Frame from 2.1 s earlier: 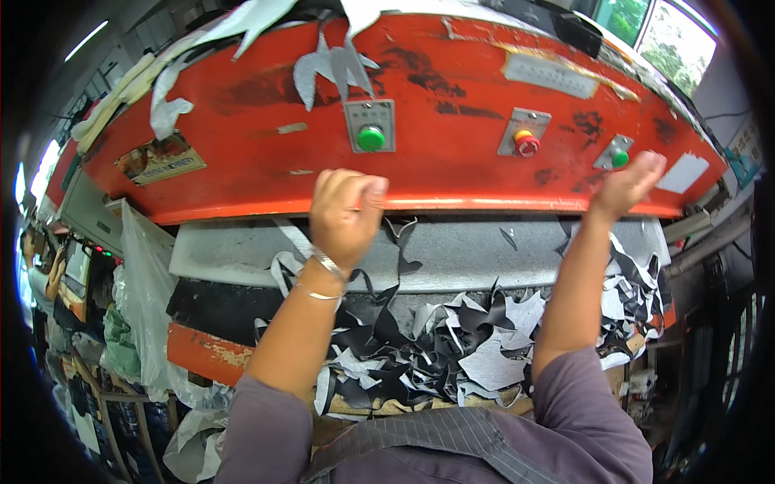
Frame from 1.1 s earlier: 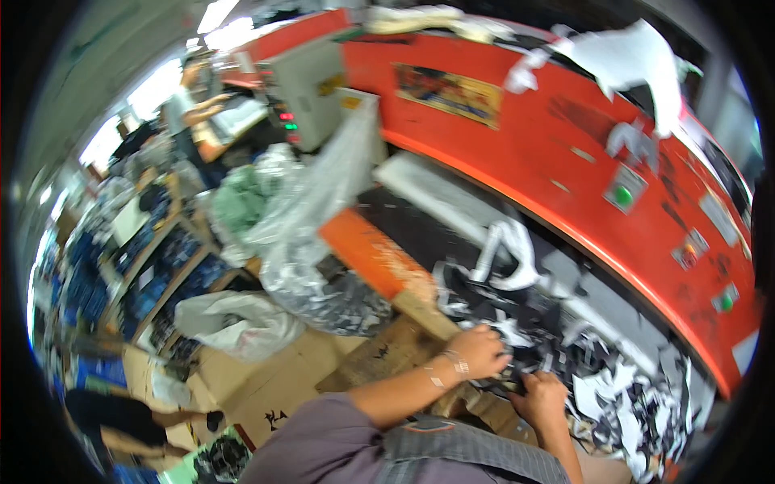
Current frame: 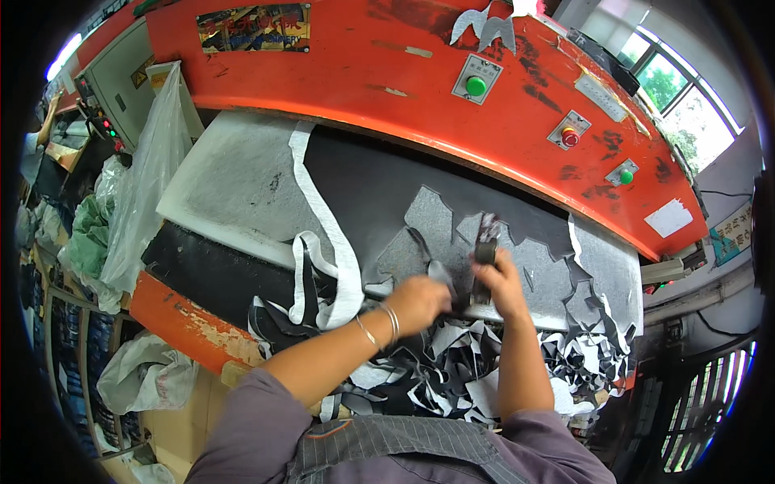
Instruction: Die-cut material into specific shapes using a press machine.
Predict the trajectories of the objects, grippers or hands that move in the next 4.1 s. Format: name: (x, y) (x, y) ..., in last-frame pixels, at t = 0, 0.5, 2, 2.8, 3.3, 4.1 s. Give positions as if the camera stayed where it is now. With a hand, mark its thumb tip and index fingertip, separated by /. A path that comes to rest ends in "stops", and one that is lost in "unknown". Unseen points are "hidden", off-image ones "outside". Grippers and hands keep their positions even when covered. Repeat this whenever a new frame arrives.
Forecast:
metal cutting die: (486, 252) (369, 203) (378, 218) (377, 211) (377, 205) hidden
left hand: (442, 306)/(444, 305) (451, 387)/(452, 375) (325, 240)/(296, 205) (351, 255)/(336, 214) (343, 242)/(333, 200) (555, 223)/(522, 227)
right hand: (474, 269)/(472, 257) (360, 230)/(386, 207) (370, 194)/(364, 193) (400, 238)/(415, 205) (399, 229)/(410, 202) (690, 254)/(692, 263)

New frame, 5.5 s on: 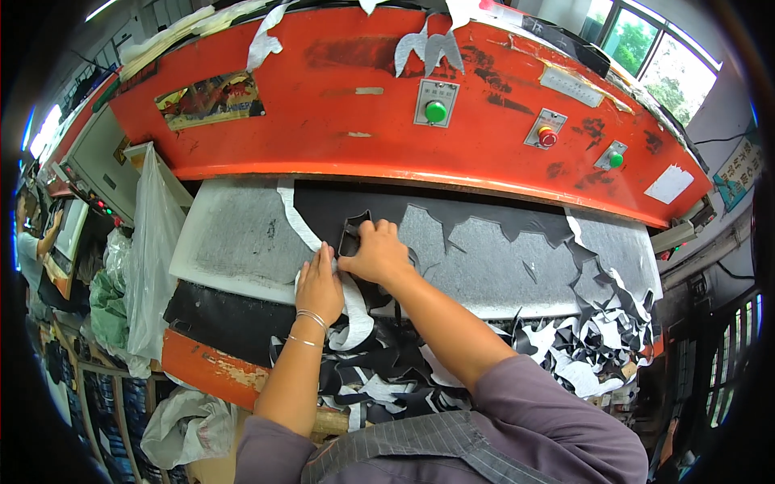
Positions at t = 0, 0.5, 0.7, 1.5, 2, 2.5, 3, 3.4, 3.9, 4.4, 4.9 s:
metal cutting die: (356, 236) (424, 302) (429, 296) (542, 336) (623, 280) (616, 280) stops
pile of black and white scraps: (484, 339) (484, 339) (484, 339) (484, 339) (484, 339) (484, 339) (484, 339) (484, 339) (518, 353) (558, 356) (599, 365)
bunch of grey cut pieces: hidden hidden hidden (513, 367) (442, 372) (425, 351) (516, 396) (514, 343) (522, 359) (527, 358) (520, 365)
grey cut leather pieces: hidden hidden hidden hidden (613, 327) (604, 316) (634, 327) (589, 368) (624, 335) (630, 321) (638, 351)
left hand: (334, 275)/(321, 242) (425, 328)/(407, 272) (421, 331)/(412, 292) (526, 367)/(506, 330) (441, 380)/(427, 368) (417, 355)/(406, 347) (521, 397)/(514, 389) (497, 371)/(494, 354) (496, 384)/(493, 370) (494, 381)/(489, 369) (498, 383)/(494, 344)
right hand: (342, 259)/(368, 232) (423, 333)/(421, 278) (425, 328)/(433, 277) (559, 368)/(558, 334) (612, 288)/(623, 274) (597, 324)/(613, 306) (639, 323)/(634, 323) (583, 369)/(589, 347) (633, 333)/(635, 325) (643, 319)/(646, 322) (652, 348)/(644, 332)

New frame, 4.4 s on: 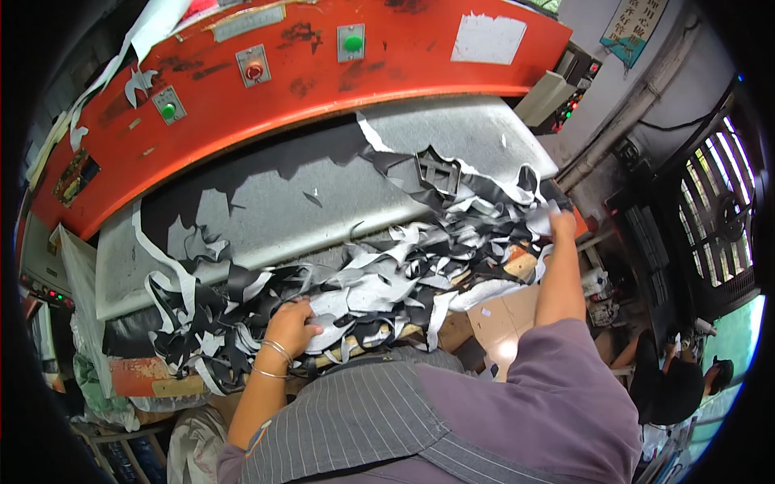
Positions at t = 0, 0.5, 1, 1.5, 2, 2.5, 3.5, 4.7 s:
pile of black and white scraps: (363, 288) (338, 289) (338, 289) (338, 289) (309, 309) (313, 301) (342, 295) (311, 307)
bunch of grey cut pieces: (357, 299) (337, 309) (288, 350) (331, 356) (298, 381) (200, 370) (157, 270) (128, 282)
grey cut leather pieces: (533, 221) (503, 255) (395, 329) hidden hidden hidden hidden hidden
left hand: (320, 332)/(310, 319) (318, 332)/(294, 292) (302, 356)/(289, 332) (351, 359)/(341, 334) (324, 386)/(316, 377) (222, 381)/(207, 374) (146, 287)/(143, 278) (126, 299)/(129, 286)
right hand: (551, 214)/(558, 216) (530, 245)/(511, 227) (406, 323)/(405, 313) (328, 340)/(338, 324) (372, 334)/(350, 311) (357, 333)/(332, 296) (396, 232)/(392, 234) (364, 260)/(366, 200)

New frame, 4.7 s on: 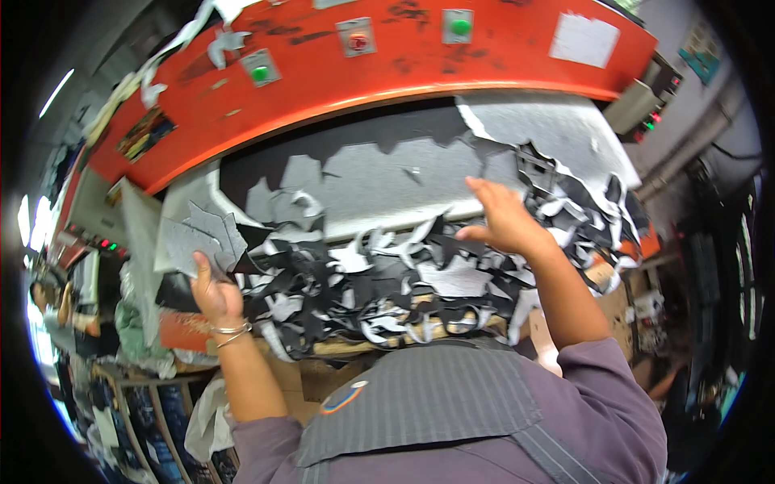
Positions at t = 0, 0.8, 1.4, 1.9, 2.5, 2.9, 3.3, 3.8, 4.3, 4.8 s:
metal cutting die: (535, 167) (535, 167) (535, 167) (535, 167) (535, 167) (535, 167) (535, 167) (535, 167) (424, 276) (407, 248)
black leather sheet with white edges: (345, 133) (345, 133) (345, 133) (345, 133) (342, 136) (340, 138) (347, 164) (393, 155) (334, 152) (245, 166)
pile of black and white scraps: (400, 281) (409, 279) (397, 300) stops
bunch of grey cut pieces: (203, 242) (255, 372) (341, 363) outside outside outside hidden hidden hidden hidden
left hand: (195, 259)/(197, 247) (230, 369)/(238, 359) (338, 353)/(327, 338) (344, 457)/(338, 466) outside (386, 388)/(339, 389) (337, 334)/(321, 331) (247, 322)/(245, 311) (276, 198)/(272, 206) (286, 306)/(286, 282)
right hand: (459, 239)/(465, 180) (465, 285)/(472, 273) (521, 196)/(531, 158) (556, 191)/(553, 150) (445, 137)/(437, 123) (446, 133)/(441, 117) (472, 161)/(481, 152) (565, 177)/(573, 164) (440, 272)/(445, 253) (425, 228)/(421, 224)

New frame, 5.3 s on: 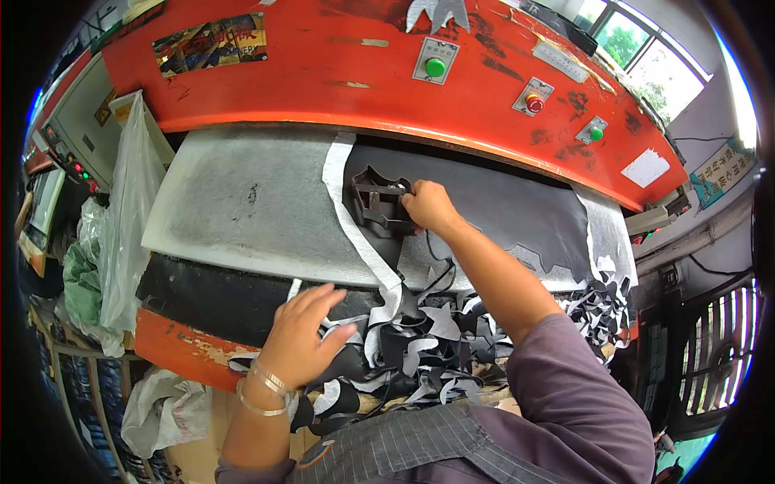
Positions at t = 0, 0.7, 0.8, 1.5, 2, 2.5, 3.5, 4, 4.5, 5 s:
metal cutting die: (381, 201) (380, 210) (381, 208) (383, 211) hidden hidden (383, 203) (424, 272) (456, 220) (441, 202)
white-backed cut leather piece: hidden hidden hidden hidden hidden hidden hidden (407, 275) (391, 299) (427, 270)
left hand: (352, 333)/(339, 295) (355, 249)/(347, 219) (356, 248)/(348, 216) (358, 252)/(348, 220) (429, 213)/(430, 205) (385, 390)/(367, 389) (401, 296)/(398, 267) (420, 290)/(402, 244) (375, 293)/(364, 282) (408, 233)/(409, 209)
right hand: (405, 197)/(411, 205) (402, 247)/(408, 204) (401, 245)/(408, 206) (402, 246)/(411, 208) (642, 216)/(635, 205) (513, 362)/(525, 337) (355, 223)/(384, 200) (429, 303)/(410, 266) (464, 251)/(456, 237) (455, 246)/(471, 192)

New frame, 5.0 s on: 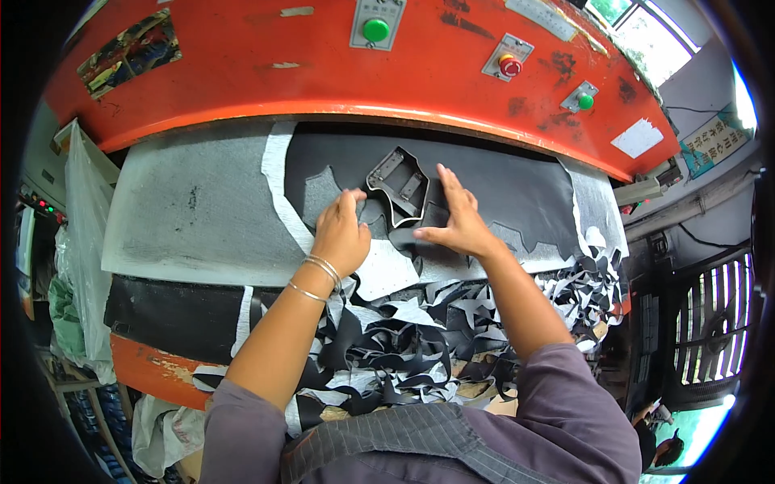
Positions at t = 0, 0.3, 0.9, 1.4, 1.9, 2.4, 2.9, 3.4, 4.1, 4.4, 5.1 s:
metal cutting die: (398, 186) (402, 187) (400, 189) (448, 236) (425, 215) (409, 201) (398, 191) (408, 246) (339, 149) (338, 159) hidden
white-backed cut leather piece: hidden hidden hidden hidden hidden hidden hidden (395, 282) (249, 343) hidden hidden
left hand: (362, 226)/(359, 199) (365, 225)/(361, 191) (358, 230)/(356, 200) (397, 172)/(394, 171) (391, 413)/(379, 408) (396, 421)/(379, 414) (371, 275)/(356, 247) (397, 261)/(394, 253) (246, 268)/(219, 231) (312, 192)/(295, 152) (370, 142)/(367, 138)
right hand: (418, 237)/(434, 171) (411, 230)/(421, 195) (416, 235)/(419, 199) (650, 181)/(647, 167) (459, 397)/(468, 362) (431, 412)/(431, 400) (388, 219)/(412, 187) (418, 276)/(398, 259) (335, 174)/(361, 138) (348, 202)/(364, 156) (621, 155)/(619, 139)

